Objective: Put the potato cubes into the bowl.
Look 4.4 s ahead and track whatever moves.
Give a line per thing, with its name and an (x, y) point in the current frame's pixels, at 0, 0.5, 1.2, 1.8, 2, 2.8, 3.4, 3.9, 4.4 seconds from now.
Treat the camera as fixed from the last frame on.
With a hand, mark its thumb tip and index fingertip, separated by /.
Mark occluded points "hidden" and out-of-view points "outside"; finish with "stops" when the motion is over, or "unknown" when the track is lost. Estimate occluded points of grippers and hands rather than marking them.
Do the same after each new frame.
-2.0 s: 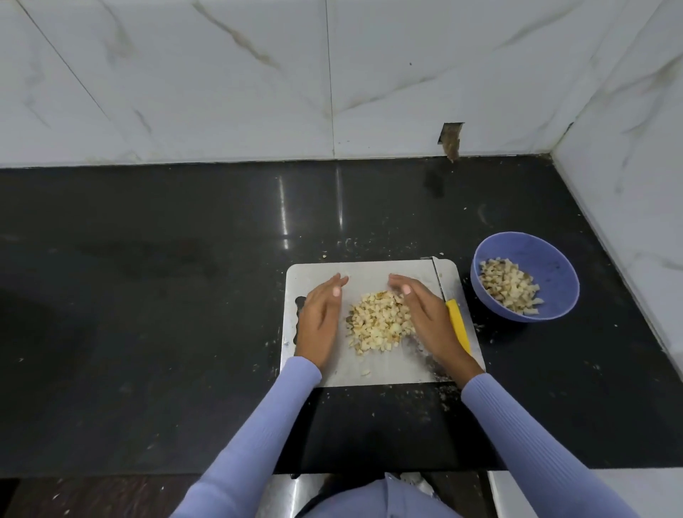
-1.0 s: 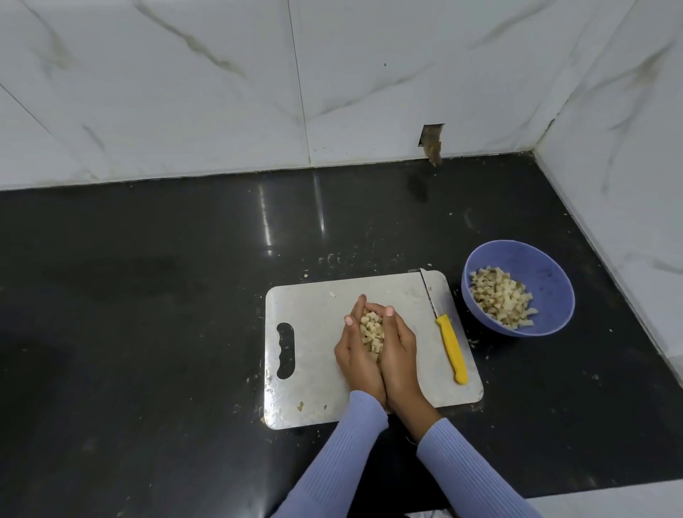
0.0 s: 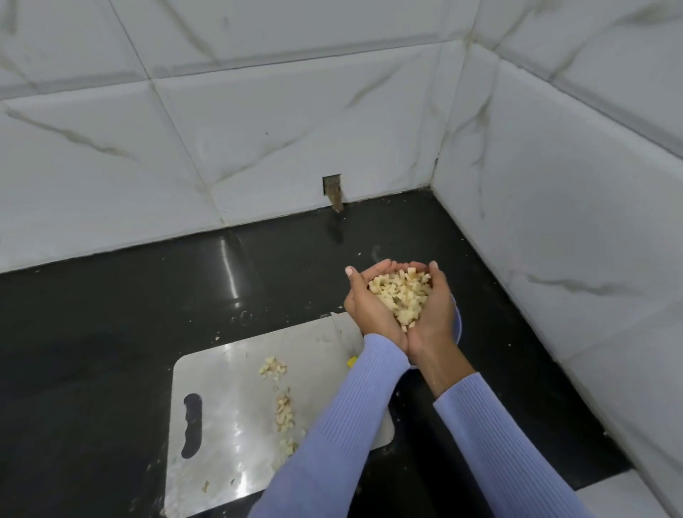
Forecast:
pile of diced potato cubes: (402, 294) (410, 325) hidden hidden hidden hidden hidden hidden hidden
left hand: (354, 267)/(397, 266) (341, 270)/(396, 260) (344, 262)/(398, 259) (399, 283)/(413, 276) (372, 275)/(396, 274) (365, 274)/(405, 274) (395, 290)/(410, 279) (391, 272)/(415, 267) (360, 276)/(408, 273)
right hand: (424, 262)/(402, 267) (408, 268)/(392, 276) (385, 327)/(386, 316) (412, 307)/(423, 287) (416, 289)/(424, 275) (433, 307)/(425, 299) (425, 312)/(413, 295) (431, 314)/(423, 306) (412, 324)/(414, 305)

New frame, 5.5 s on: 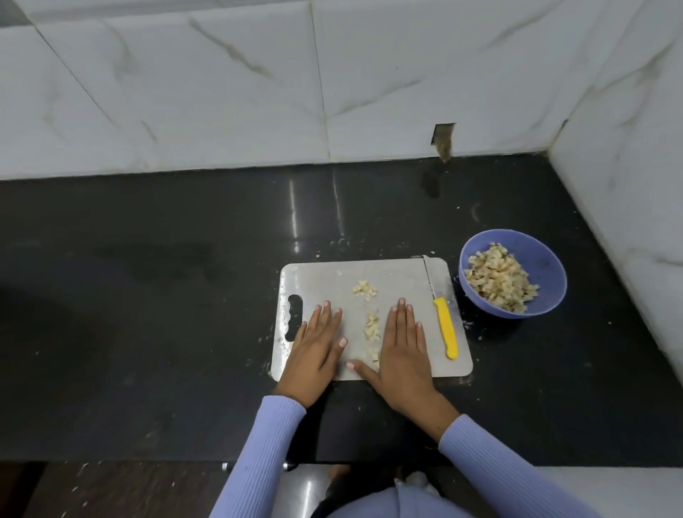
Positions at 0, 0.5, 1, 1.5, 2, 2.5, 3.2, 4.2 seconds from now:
small bunch of potato cubes: (371, 324) (348, 305) (368, 311) (371, 304) (396, 312) (496, 264) hidden hidden
left hand: (344, 339)/(340, 305) (335, 291)/(335, 274) (345, 294)/(365, 280) (355, 321)/(360, 289) (370, 306)/(371, 301) (395, 276)/(398, 276) (496, 259)/(510, 256) (342, 311)/(352, 297)
right hand: (348, 350)/(396, 313) (335, 303)/(340, 271) (350, 336)/(381, 282) (363, 311)/(357, 295) (391, 298)/(388, 296) (498, 254)/(490, 255) (534, 265)/(535, 264) (373, 320)/(371, 291)

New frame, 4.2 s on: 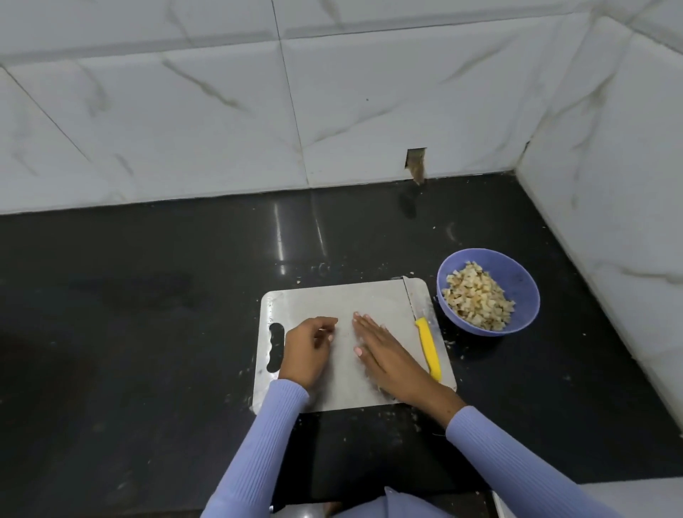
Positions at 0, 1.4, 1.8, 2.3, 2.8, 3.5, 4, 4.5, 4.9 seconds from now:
left hand: (324, 337)/(334, 322) (367, 340)/(367, 325) (358, 327)/(368, 323) (440, 280)/(436, 273) (472, 276)/(492, 270) (486, 287)/(496, 260) (432, 296)/(444, 287) (336, 339)/(347, 331) (356, 336)/(367, 330)
right hand: (355, 345)/(352, 315) (398, 330)/(383, 327) (397, 309)/(394, 305) (509, 279)/(497, 277) (510, 282)/(510, 280) (517, 287)/(506, 284) (466, 305)/(455, 304) (359, 352)/(354, 323) (413, 379)/(401, 354)

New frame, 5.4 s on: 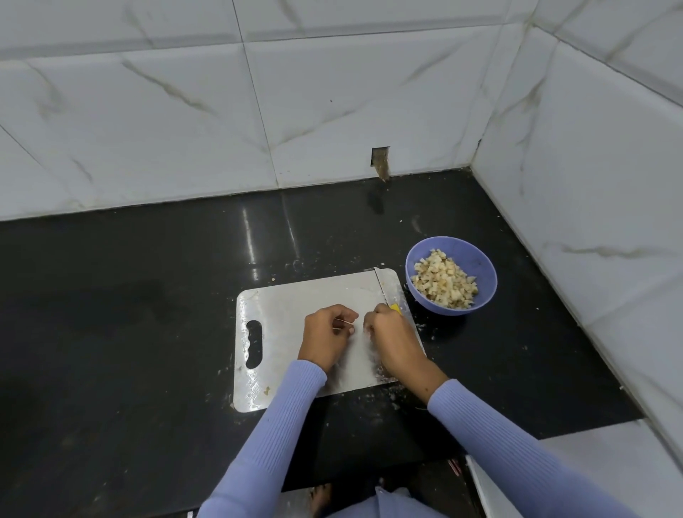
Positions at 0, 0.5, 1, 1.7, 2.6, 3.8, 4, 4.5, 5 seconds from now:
left hand: (345, 329)/(355, 319) (369, 340)/(368, 320) (373, 324)/(379, 317) (380, 323)/(388, 312) (384, 318)/(388, 306) (430, 272)/(418, 252) (441, 258)/(440, 240) (440, 257)/(444, 241) (373, 310)/(373, 289)
right hand: (380, 326)/(367, 321) (408, 281)/(403, 283) (458, 264)/(454, 264) (454, 274)/(448, 272) (453, 276)/(449, 273) (470, 272)/(465, 268) (475, 268)/(473, 260) (463, 271)/(461, 255) (397, 349)/(385, 330)

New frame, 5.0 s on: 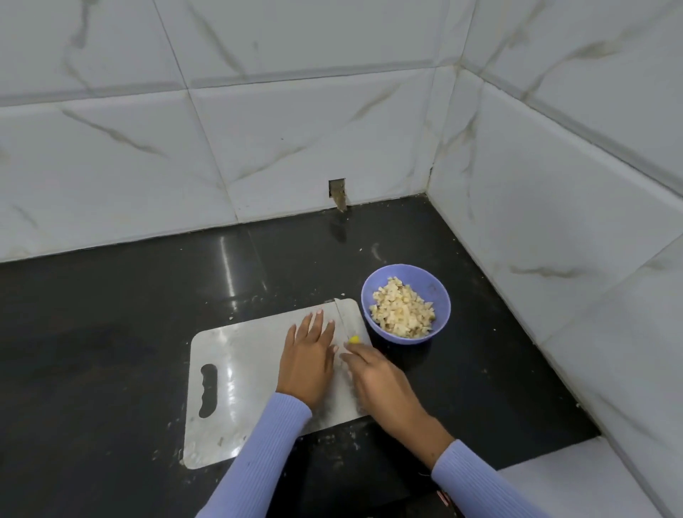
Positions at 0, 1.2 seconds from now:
left hand: (331, 344)/(331, 322) (334, 366)/(327, 332)
right hand: (357, 384)/(345, 365) (386, 339)/(379, 328)

